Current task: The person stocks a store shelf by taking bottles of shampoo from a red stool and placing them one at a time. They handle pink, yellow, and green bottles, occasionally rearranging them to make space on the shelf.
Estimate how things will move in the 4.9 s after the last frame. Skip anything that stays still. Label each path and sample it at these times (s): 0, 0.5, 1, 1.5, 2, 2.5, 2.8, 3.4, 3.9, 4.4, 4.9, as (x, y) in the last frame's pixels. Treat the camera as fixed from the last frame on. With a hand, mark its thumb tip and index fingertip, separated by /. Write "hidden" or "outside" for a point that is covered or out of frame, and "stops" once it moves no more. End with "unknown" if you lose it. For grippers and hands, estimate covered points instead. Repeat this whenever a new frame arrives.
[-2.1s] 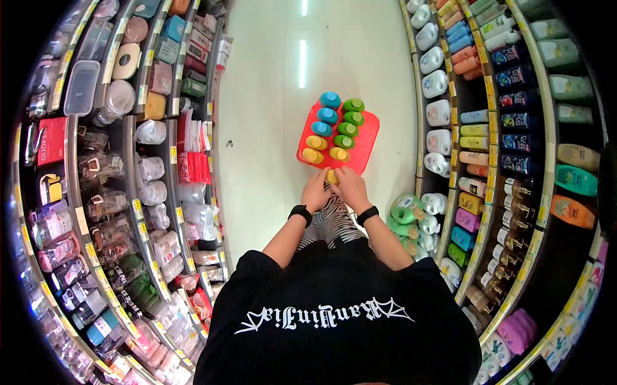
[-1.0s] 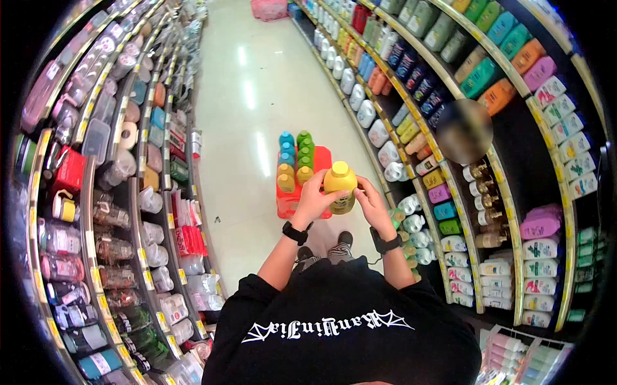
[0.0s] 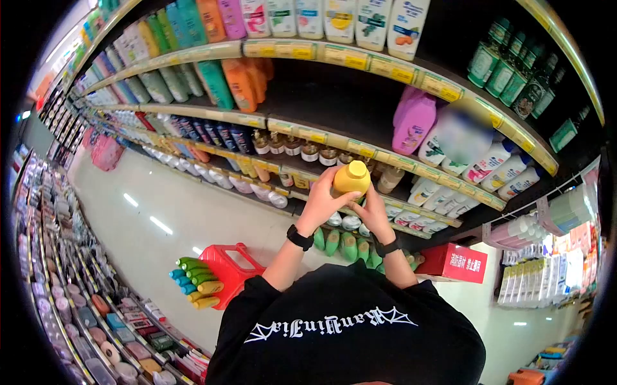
yellow Rejoice shampoo bottle: (351, 180) (380, 144) (379, 115) (377, 115) (380, 113) stops
left hand: (357, 193)/(346, 168) (373, 153)/(366, 132) (367, 127)/(363, 106) (369, 135)/(363, 104) (371, 138)/(364, 111) (364, 194)/(357, 171) (344, 221)/(334, 199) (243, 283)/(225, 266) (189, 334)/(177, 323) (183, 313)/(182, 307) (204, 290)/(202, 287)
right hand: (345, 202)/(358, 180) (373, 156)/(390, 139) (372, 125)/(389, 113) (372, 139)/(392, 120) (374, 137)/(394, 122) (369, 185)/(372, 172) (345, 211)/(344, 199) (236, 274)/(231, 264) (185, 326)/(181, 319) (189, 302)/(189, 296) (209, 292)/(200, 283)

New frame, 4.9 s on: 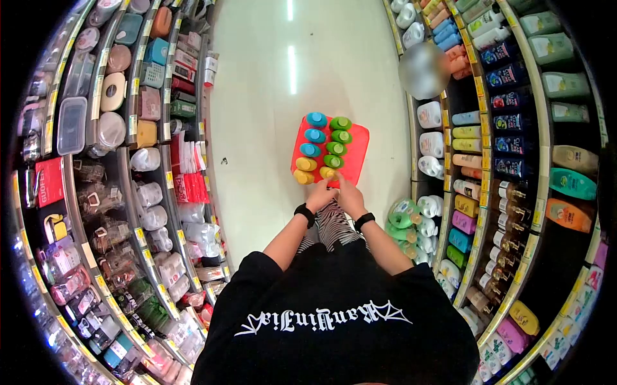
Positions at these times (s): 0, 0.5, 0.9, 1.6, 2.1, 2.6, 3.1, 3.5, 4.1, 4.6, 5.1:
yellow Rejoice shampoo bottle: (328, 172) (325, 178) (329, 205) (368, 268) (449, 320) (490, 335) (495, 336) (515, 329) (520, 318) stops
left hand: (338, 190)/(332, 175) (331, 192)/(324, 177) (329, 218)/(328, 200) (371, 292)/(375, 266) (442, 349)/(462, 329) (477, 348)/(492, 336) (489, 342)/(502, 334) (510, 332)/(524, 326) (515, 318)/(525, 311) (515, 318)/(528, 308) (513, 317)/(532, 308)
right hand: (337, 194)/(338, 173) (330, 187)/(332, 178) (328, 221)/(335, 210) (362, 307)/(380, 286) (427, 334)/(450, 323) (476, 342)/(487, 338) (485, 337)/(495, 340) (513, 325)/(514, 334) (521, 313)/(518, 325) (517, 315)/(519, 327) (510, 324)/(515, 331)

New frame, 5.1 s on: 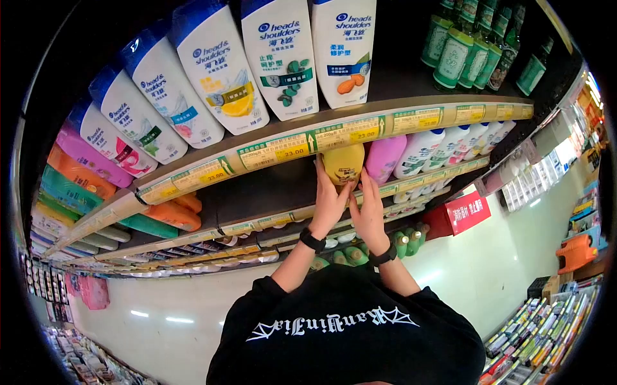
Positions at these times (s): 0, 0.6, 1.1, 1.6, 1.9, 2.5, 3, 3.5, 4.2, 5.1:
yellow Rejoice shampoo bottle: (277, 384) (277, 384) (277, 384) (277, 384) (277, 384) (277, 384) (277, 384) outside outside outside
left hand: (346, 181)/(316, 153) (353, 197)/(318, 177) (322, 287)/(287, 283) (289, 379)/(270, 376) outside outside outside outside outside outside
right hand: (353, 195)/(364, 169) (379, 217)/(381, 200) (343, 283)/(338, 277) (293, 377)/(285, 375) outside outside outside outside outside outside

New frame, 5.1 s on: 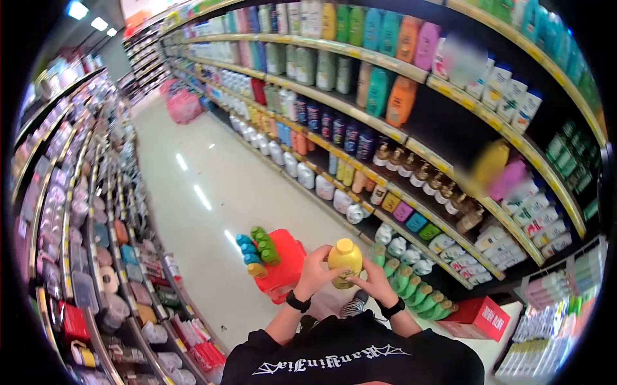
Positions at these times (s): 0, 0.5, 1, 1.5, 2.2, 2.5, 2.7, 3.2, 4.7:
yellow Rejoice shampoo bottle: (344, 263) (452, 229) (487, 218) (493, 179) (495, 171) (493, 167) stops
left hand: (347, 268)/(338, 250) (450, 243)/(446, 223) (478, 232)/(476, 212) (483, 190)/(483, 174) (483, 180)/(484, 165) (482, 177)/(483, 162) (481, 178)/(482, 163) (476, 178)/(478, 161) (321, 272)/(312, 261)
right hand: (346, 279)/(353, 260) (450, 242)/(457, 228) (486, 229)/(494, 219) (479, 185)/(503, 185) (480, 173)/(500, 176) (480, 172)/(500, 174) (479, 174)/(499, 176) (481, 186)/(495, 181) (332, 263)/(332, 258)

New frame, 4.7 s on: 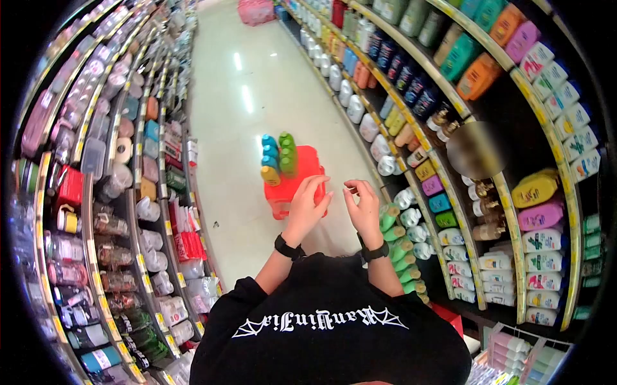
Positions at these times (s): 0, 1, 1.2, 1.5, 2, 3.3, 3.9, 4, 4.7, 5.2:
yellow Rejoice shampoo bottle: (271, 176) (271, 176) (271, 176) (271, 176) (271, 176) (259, 176) (291, 230) (317, 238) (512, 298) (530, 302)
left hand: (331, 194)/(327, 178) (223, 184)/(218, 175) (227, 188)/(221, 179) (229, 192)/(225, 183) (252, 191)/(248, 184) (228, 184)/(232, 176) (143, 212)/(195, 166) (131, 214)/(203, 150) (562, 268)/(548, 216) (578, 259)/(566, 236)
right hand: (346, 191)/(348, 185) (264, 187)/(267, 178) (292, 205)/(295, 197) (305, 216)/(308, 210) (276, 187)/(277, 176) (276, 147)/(280, 152) (338, 265)/(342, 258) (346, 272)/(348, 269) (394, 293)/(392, 293) (408, 303)/(406, 303)

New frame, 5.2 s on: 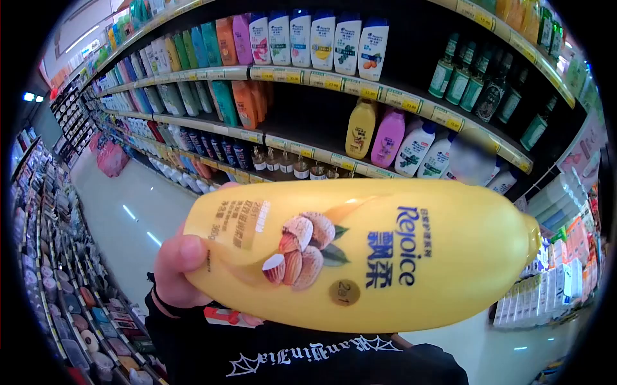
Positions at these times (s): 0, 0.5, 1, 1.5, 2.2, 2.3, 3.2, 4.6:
yellow Rejoice shampoo bottle: (359, 256) (355, 235) (353, 244) (349, 254) (344, 249) (342, 251) (359, 251) (347, 260)
left hand: (191, 226)/(246, 190) (195, 212)/(250, 188) (186, 222)/(244, 201) (204, 224)/(257, 210) (182, 229)/(243, 216) (171, 235)/(231, 218) (198, 227)/(258, 214) (193, 226)/(247, 212)
right hand: (359, 308)/(360, 308) (360, 305)/(361, 304) (362, 306)/(364, 303) (363, 302)/(365, 295) (349, 247)/(344, 235) (351, 248)/(345, 236) (399, 314)/(389, 294) (390, 269)/(384, 264)

